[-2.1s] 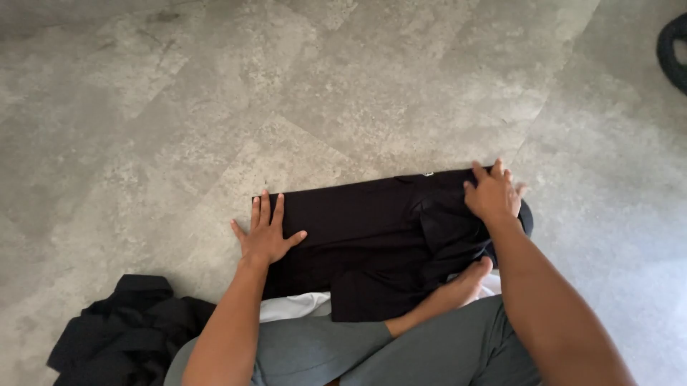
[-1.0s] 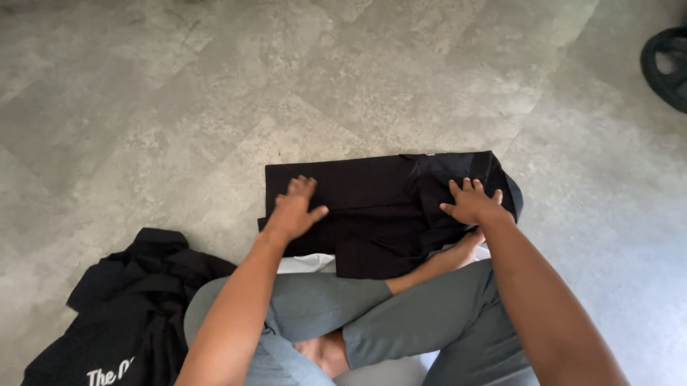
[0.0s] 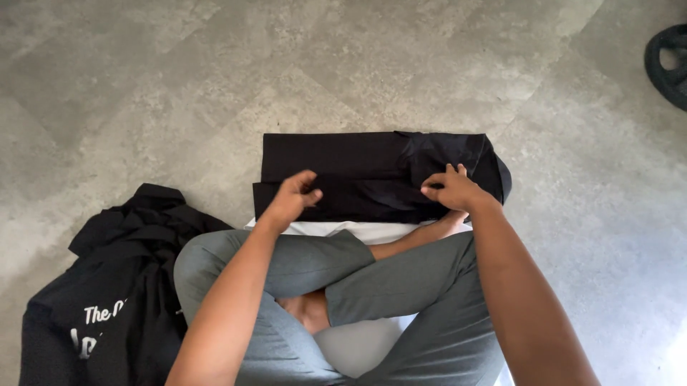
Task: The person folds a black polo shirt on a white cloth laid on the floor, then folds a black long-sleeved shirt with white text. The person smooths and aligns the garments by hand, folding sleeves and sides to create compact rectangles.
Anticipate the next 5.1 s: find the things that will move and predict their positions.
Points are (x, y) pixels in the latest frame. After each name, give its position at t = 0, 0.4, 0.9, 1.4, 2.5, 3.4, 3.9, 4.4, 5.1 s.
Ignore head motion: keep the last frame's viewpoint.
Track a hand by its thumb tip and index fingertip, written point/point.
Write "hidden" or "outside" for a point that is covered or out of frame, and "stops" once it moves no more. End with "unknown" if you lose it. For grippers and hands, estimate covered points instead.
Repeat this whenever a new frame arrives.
left hand: (321, 194)/(320, 180) (292, 171)/(290, 162) (273, 172)/(266, 157) (281, 155)/(272, 149) (268, 165)/(260, 154) (292, 170)/(268, 169) (291, 177)/(267, 165) (292, 179)/(272, 160) (294, 174)/(286, 147)
right hand: (422, 190)/(424, 186) (438, 178)/(439, 163) (455, 149)/(458, 151) (455, 144)/(465, 130) (413, 140)/(445, 138) (383, 160)/(405, 138) (377, 161)/(400, 135) stops

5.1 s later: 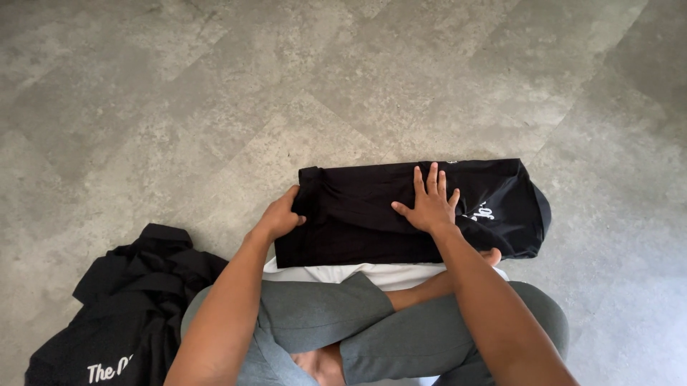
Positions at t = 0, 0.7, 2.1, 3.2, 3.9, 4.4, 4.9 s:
left hand: (307, 217)/(299, 185) (308, 213)/(293, 186) (277, 216)/(279, 213) (311, 223)/(289, 200) (290, 220)/(290, 194) (316, 221)/(311, 190) (341, 200)/(321, 188)
right hand: (393, 204)/(418, 170) (341, 229)/(343, 195) (342, 248)/(338, 213) (335, 255)/(328, 223) (348, 227)/(346, 210) (337, 225)/(334, 207) (334, 205)/(342, 196)

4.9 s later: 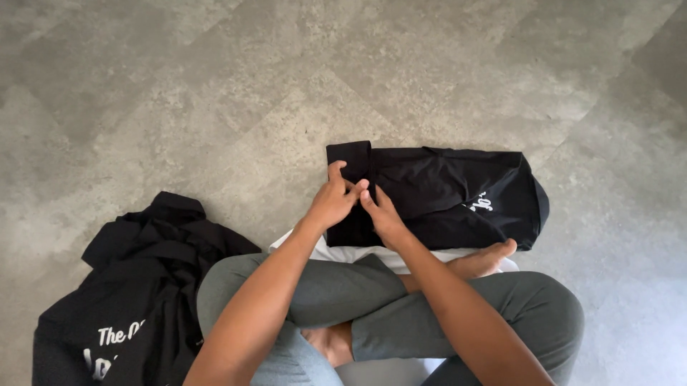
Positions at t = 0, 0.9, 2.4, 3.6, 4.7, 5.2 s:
left hand: (364, 181)/(343, 167) (359, 200)/(358, 182) (343, 184)/(337, 164) (339, 181)/(324, 164) (348, 185)/(351, 179) (373, 169)/(365, 179)
right hand: (358, 185)/(363, 177) (371, 185)/(379, 184) (372, 192)/(377, 188) (356, 204)/(353, 190) (378, 187)/(373, 184) (377, 196)/(367, 196)

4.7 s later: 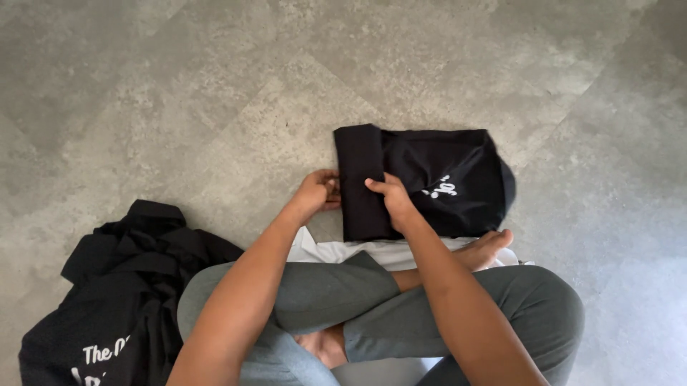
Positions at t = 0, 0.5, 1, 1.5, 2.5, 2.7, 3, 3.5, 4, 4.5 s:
black collared shirt with white chest logos: (422, 184) (409, 193) (389, 198) (386, 188) (373, 190) (373, 190) (370, 187) (352, 176) (347, 178) (352, 174)
left hand: (334, 182)/(338, 175) (356, 168)/(350, 176) (353, 165)/(337, 167) (344, 174)/(334, 176) (357, 175)/(338, 169) (362, 178)/(340, 169) (357, 184)/(337, 170) (330, 175)/(303, 163) (324, 181)/(285, 158) (353, 172)/(337, 138)
right hand: (365, 184)/(360, 179) (364, 193)/(354, 192) (381, 186)/(379, 187) (398, 191)/(397, 193) (399, 189)/(397, 191) (410, 188)/(409, 186) (411, 188)/(412, 184) (392, 184)/(404, 168) (346, 222)/(358, 182) (346, 220)/(352, 183)

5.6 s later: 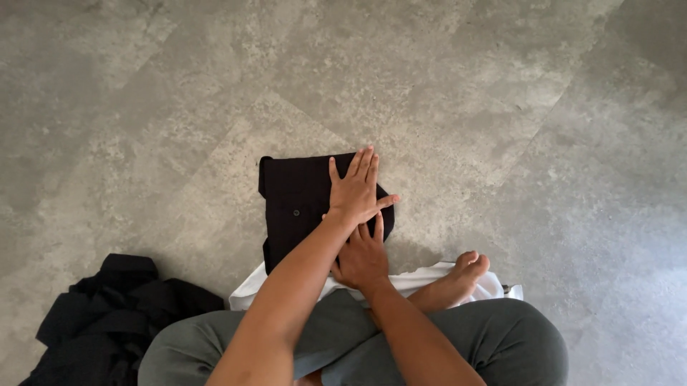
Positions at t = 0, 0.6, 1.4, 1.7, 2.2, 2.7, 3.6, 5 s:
black collared shirt with white chest logos: (318, 204) (318, 204) (318, 204) (318, 204) (328, 213) (332, 204) (339, 224) (337, 225)
left hand: (400, 198)/(375, 156) (366, 275)/(362, 225) (355, 298)/(337, 236) (356, 295)/(340, 238) (349, 275)/(346, 234) (343, 252)/(348, 233) (281, 213)/(302, 221) (275, 206)/(272, 204)
right hand: (324, 252)/(328, 216) (329, 251)/(326, 219) (357, 259)/(390, 238) (366, 256)/(396, 243) (365, 264)/(388, 250) (397, 251)/(390, 248) (383, 233)/(386, 202) (393, 207)/(397, 196)

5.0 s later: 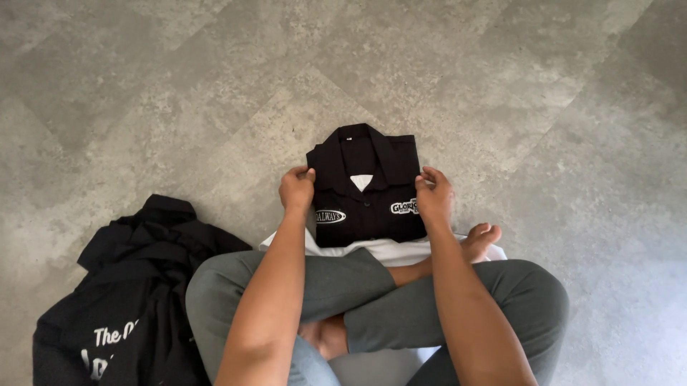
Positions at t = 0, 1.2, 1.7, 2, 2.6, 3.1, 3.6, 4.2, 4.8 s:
black collared shirt with white chest logos: (364, 193) (369, 186) (369, 187) (369, 187) (369, 187) (369, 195) (368, 202) (369, 205) (272, 165)
left hand: (310, 170)/(305, 170) (317, 146)/(322, 147) (363, 155)/(347, 137) (378, 178)/(354, 147) (315, 176)/(305, 172) (332, 206)/(319, 199) (317, 200)/(317, 201) (340, 204)/(323, 191) (253, 199)/(211, 168)
right hand: (420, 178)/(424, 170) (422, 162)/(422, 160) (411, 152)/(415, 136) (384, 172)/(403, 149) (433, 184)/(428, 183) (411, 205)/(421, 201) (412, 203)/(417, 203) (412, 201)/(415, 193) (311, 146)/(316, 129)

